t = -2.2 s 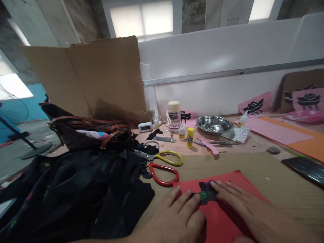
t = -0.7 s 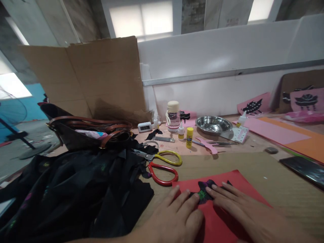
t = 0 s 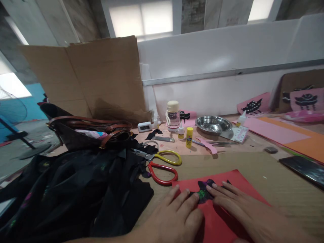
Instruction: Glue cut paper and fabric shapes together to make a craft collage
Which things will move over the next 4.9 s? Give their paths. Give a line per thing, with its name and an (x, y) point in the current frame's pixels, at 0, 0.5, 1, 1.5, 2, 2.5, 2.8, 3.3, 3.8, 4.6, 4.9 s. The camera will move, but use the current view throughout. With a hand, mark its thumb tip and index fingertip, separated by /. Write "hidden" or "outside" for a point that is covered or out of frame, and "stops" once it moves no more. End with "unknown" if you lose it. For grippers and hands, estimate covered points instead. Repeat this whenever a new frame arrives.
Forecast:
left hand: (200, 231)/(198, 212) (203, 230)/(199, 212) (200, 230)/(197, 212) (201, 234)/(199, 212) outside/(198, 213) (196, 228)/(198, 212) (197, 231)/(198, 213) (205, 242)/(198, 213) outside/(198, 213) (191, 216)/(197, 214) (194, 216)/(199, 214)

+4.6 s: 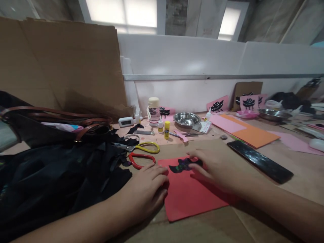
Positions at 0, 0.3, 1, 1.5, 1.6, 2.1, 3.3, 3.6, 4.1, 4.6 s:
red paper sheet with black fabric bat shape: (193, 185) (193, 185) (193, 185) (193, 182) (194, 181) (209, 154) (212, 150) stops
pink paper cutout with prongs: (181, 136) (181, 136) (175, 156) (172, 198) (170, 209) (165, 204) (159, 180) (160, 180) (161, 182) (154, 137)
scissors with red and yellow handles: (136, 151) (136, 151) (136, 151) (136, 151) (136, 151) (136, 151) (136, 151) (132, 150) (152, 151) (198, 142)
left hand: (163, 188)/(168, 186) (165, 187)/(169, 186) (156, 159)/(158, 145) (157, 178)/(163, 184) (157, 179)/(164, 186) (157, 177)/(166, 185) (162, 174)/(161, 181) (162, 175)/(162, 184) (164, 179)/(166, 184) (157, 132)/(156, 140)
right hand: (193, 164)/(189, 160) (187, 146)/(183, 136) (180, 144)/(191, 151) (184, 183)/(175, 176) (187, 195)/(174, 171) (190, 152)/(184, 149) (149, 159)/(145, 153) (136, 157)/(137, 151) (159, 158)/(151, 149) (197, 143)/(184, 142)

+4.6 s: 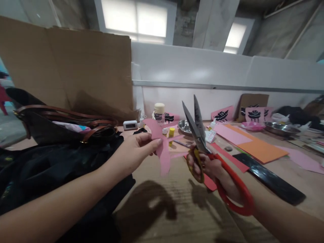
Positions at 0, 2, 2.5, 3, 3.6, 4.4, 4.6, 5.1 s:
pink paper cutout with prongs: (161, 145) (160, 135) (163, 137) stops
scissors with red and yellow handles: (207, 154) (195, 177) stops
left hand: (164, 140)/(162, 147) (172, 140)/(172, 138) (174, 142)/(173, 138) (174, 143)/(174, 140) (174, 144)/(173, 142) (173, 143)/(169, 146) stops
right hand: (205, 155)/(189, 151) (190, 189)/(178, 177) (186, 187)/(179, 176) (187, 186)/(177, 172) (189, 185)/(176, 166) (191, 186)/(179, 175) (191, 185)/(178, 173) (192, 187)/(180, 171)

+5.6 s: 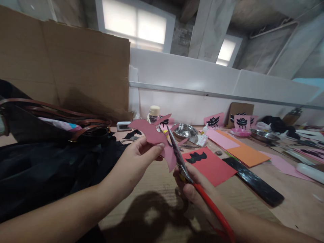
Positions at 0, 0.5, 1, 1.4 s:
pink paper cutout with prongs: (157, 136) (157, 136) (162, 147) (162, 147)
left hand: (165, 144)/(165, 144) (165, 141)/(163, 144) (168, 144)/(162, 148) (167, 144)/(160, 149)

